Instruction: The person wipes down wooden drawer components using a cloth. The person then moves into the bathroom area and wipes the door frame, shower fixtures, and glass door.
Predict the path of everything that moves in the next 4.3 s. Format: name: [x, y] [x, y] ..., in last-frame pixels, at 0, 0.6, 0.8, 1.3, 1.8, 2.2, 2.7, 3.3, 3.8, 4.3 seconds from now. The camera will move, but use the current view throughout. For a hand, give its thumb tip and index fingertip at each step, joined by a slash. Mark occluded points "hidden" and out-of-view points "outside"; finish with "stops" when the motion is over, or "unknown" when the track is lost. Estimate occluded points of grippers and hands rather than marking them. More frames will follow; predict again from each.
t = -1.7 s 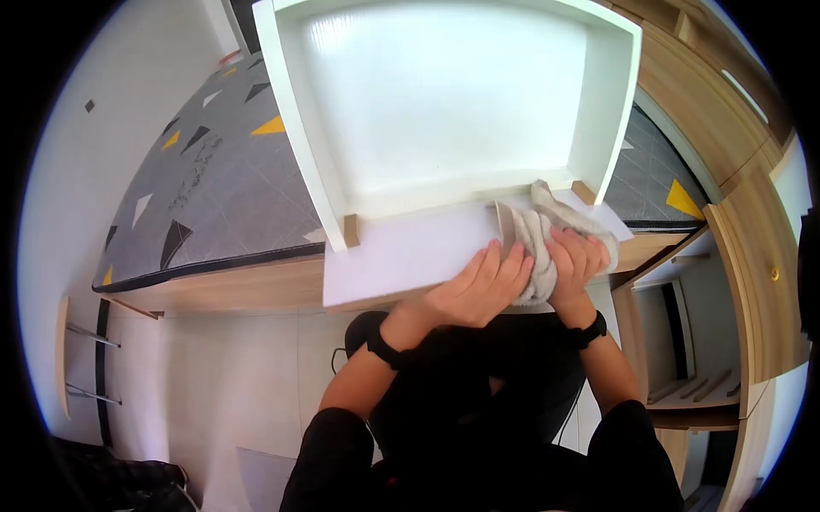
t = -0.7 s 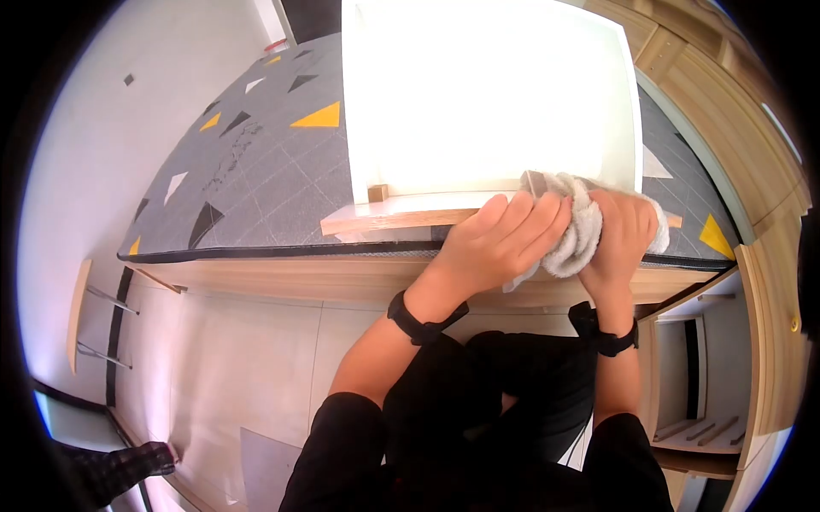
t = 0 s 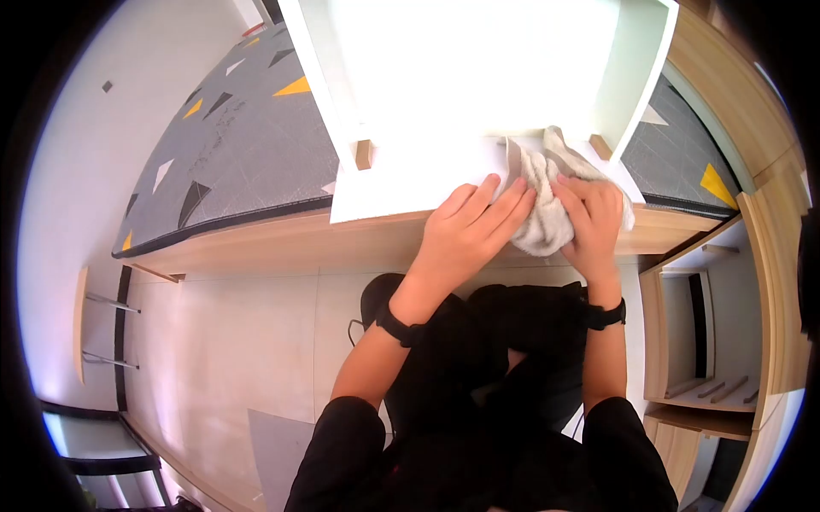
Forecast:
beige cloth with brown stripe: [548, 192] [485, 206] [409, 171] [415, 172] [448, 183] [471, 192] [469, 175] [471, 175] [479, 138] [474, 135]
white drawer with wood-edged front: [477, 83] [478, 93] [467, 84] [459, 94] [469, 200] [512, 88] [485, 64] [484, 60] [477, 53] [476, 59]
left hand: [505, 204]/[525, 185] [416, 250]/[437, 203] [362, 227]/[374, 176] [391, 236]/[383, 197] [419, 203]/[406, 170] [437, 124]/[414, 94] [434, 123]/[417, 137] [459, 152]/[433, 139] [498, 171]/[461, 110] [490, 153]/[453, 118]
right hand: [568, 206]/[554, 177] [482, 217]/[472, 174] [411, 205]/[399, 153] [422, 226]/[406, 178] [476, 181]/[469, 142] [456, 159]/[473, 146] [453, 150]/[461, 139] [486, 208]/[480, 142] [497, 168]/[494, 127] [489, 163]/[486, 115]

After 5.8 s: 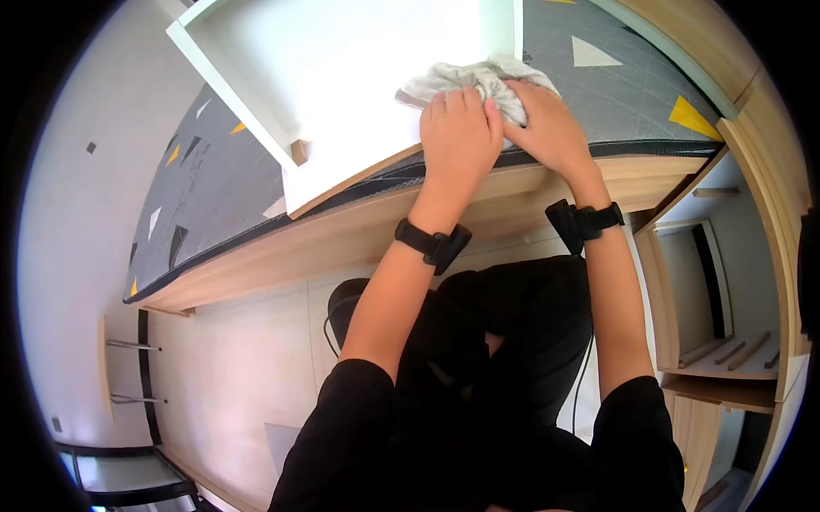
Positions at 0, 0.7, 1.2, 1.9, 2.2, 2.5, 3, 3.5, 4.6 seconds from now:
beige cloth with brown stripe: [484, 79] [405, 113] [333, 137] [409, 181] [428, 280] [411, 275] [413, 296] [422, 240] [409, 206]
white drawer with wood-edged front: [365, 74] [406, 45] [415, 45] [397, 68] stops
left hand: [490, 98]/[475, 104] [389, 127]/[383, 131] [325, 164]/[321, 161] [387, 258]/[381, 234] [377, 279]/[397, 271] [363, 282]/[386, 265] [346, 281]/[326, 262] [350, 257]/[331, 240] [408, 229]/[405, 223]
right hand: [497, 112]/[510, 78] [402, 141]/[427, 96] [333, 166]/[351, 129] [442, 213]/[436, 184] [456, 268]/[458, 248] [449, 296]/[444, 267] [483, 283]/[477, 267] [507, 224]/[507, 199] [430, 228]/[425, 204]

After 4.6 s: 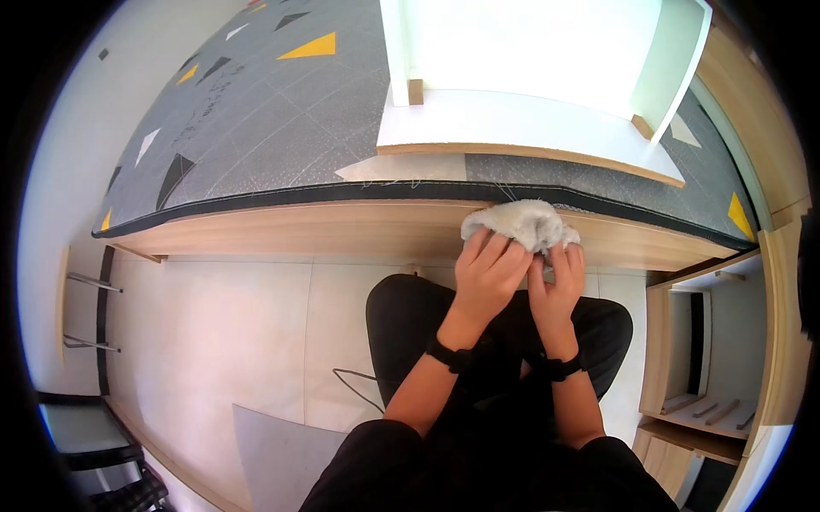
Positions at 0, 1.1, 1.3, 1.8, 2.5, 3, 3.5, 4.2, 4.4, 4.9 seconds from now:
beige cloth with brown stripe: [525, 224] [543, 258] [549, 289] [541, 286] [539, 258] [354, 213] [448, 213] [559, 236] [501, 227] [455, 208]
left hand: [519, 249]/[523, 243] [494, 250]/[509, 239] [505, 255]/[523, 243] [535, 268]/[563, 263] [446, 261]/[472, 236] [291, 220]/[214, 227] [428, 204]/[377, 171] [508, 252]/[514, 215] [434, 241]/[420, 198] [443, 220]/[434, 168]
right hand: [534, 252]/[543, 228] [601, 275]/[612, 229] [636, 284]/[656, 238] [586, 321]/[628, 254] [658, 278]/[663, 250] [440, 222]/[422, 179] [530, 227]/[510, 202] [602, 248]/[603, 223] [581, 239]/[581, 214] [505, 226]/[484, 203]

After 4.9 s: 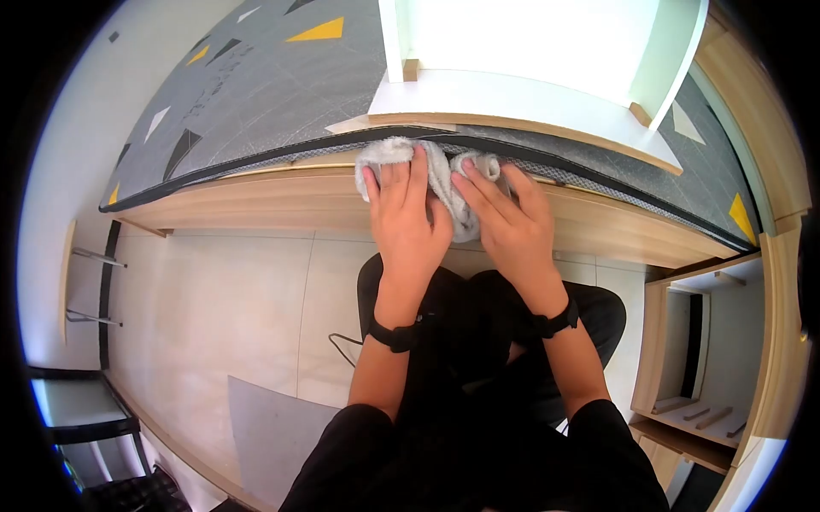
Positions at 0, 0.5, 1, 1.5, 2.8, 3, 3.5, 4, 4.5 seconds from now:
beige cloth with brown stripe: [438, 177] [435, 178] [458, 179] [581, 264] [490, 250] [502, 274] [533, 274] [511, 291] [516, 165]
left hand: [428, 189]/[418, 139] [422, 205]/[418, 157] [464, 202]/[469, 173] [525, 253]/[523, 216] [446, 214]/[479, 198] [479, 218]/[503, 204] [487, 243]/[497, 243] [473, 264]/[452, 240] [484, 181]/[413, 126]
right hand: [488, 196]/[465, 172] [458, 190]/[455, 160] [499, 200]/[489, 168] [641, 268]/[644, 241] [535, 294]/[513, 256] [536, 296]/[501, 267] [559, 271]/[548, 253] [547, 297]/[552, 262] [493, 206]/[516, 171]

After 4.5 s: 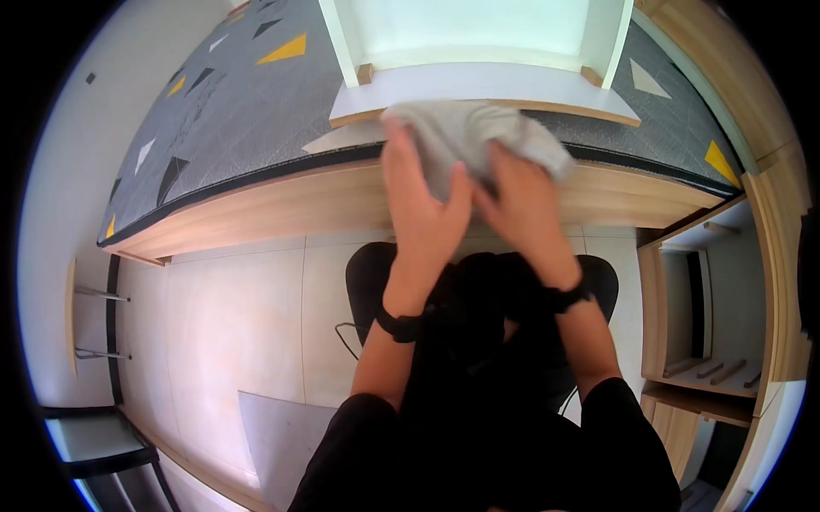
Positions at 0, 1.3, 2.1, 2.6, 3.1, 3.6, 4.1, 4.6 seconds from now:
beige cloth with brown stripe: [469, 143] [627, 168] [405, 151] [448, 159] [547, 238] [524, 243] [522, 255] [486, 263]
left hand: [439, 161]/[369, 123] [600, 171]/[609, 153] [363, 181]/[361, 161] [413, 199]/[407, 177] [515, 226]/[506, 203] [448, 223]/[451, 210] [443, 231]/[445, 221] [417, 244]/[431, 243]
right hand: [456, 186]/[474, 151] [616, 192]/[626, 184] [399, 174]/[406, 147] [453, 186]/[450, 175] [566, 246]/[571, 218] [560, 245]/[563, 227] [548, 277]/[546, 258] [514, 264]/[517, 258]

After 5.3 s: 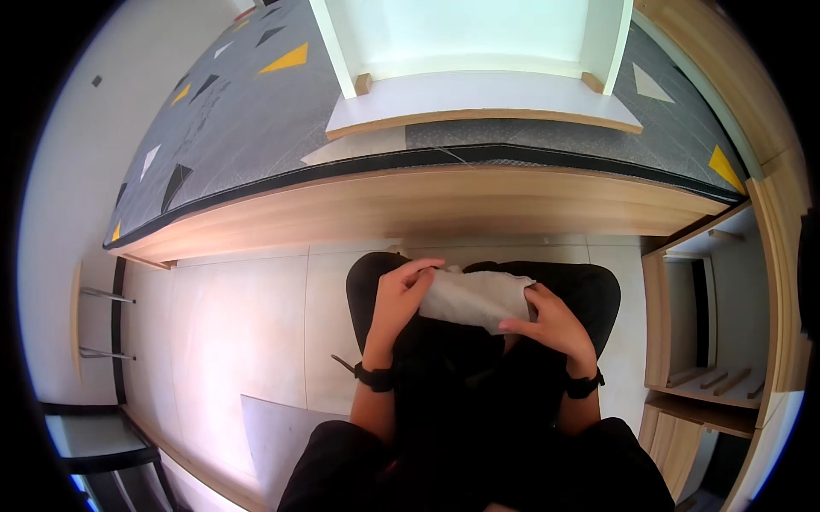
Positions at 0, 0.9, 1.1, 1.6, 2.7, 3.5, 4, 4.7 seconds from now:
beige cloth with brown stripe: [474, 298] [465, 113] [480, 116] stops
left hand: [432, 273]/[435, 256] [445, 105]/[433, 72] [44, 319]/[62, 156] outside/[177, 489] outside unknown
right hand: [502, 324]/[514, 301] [485, 96]/[485, 73] [696, 196]/[736, 152] unknown

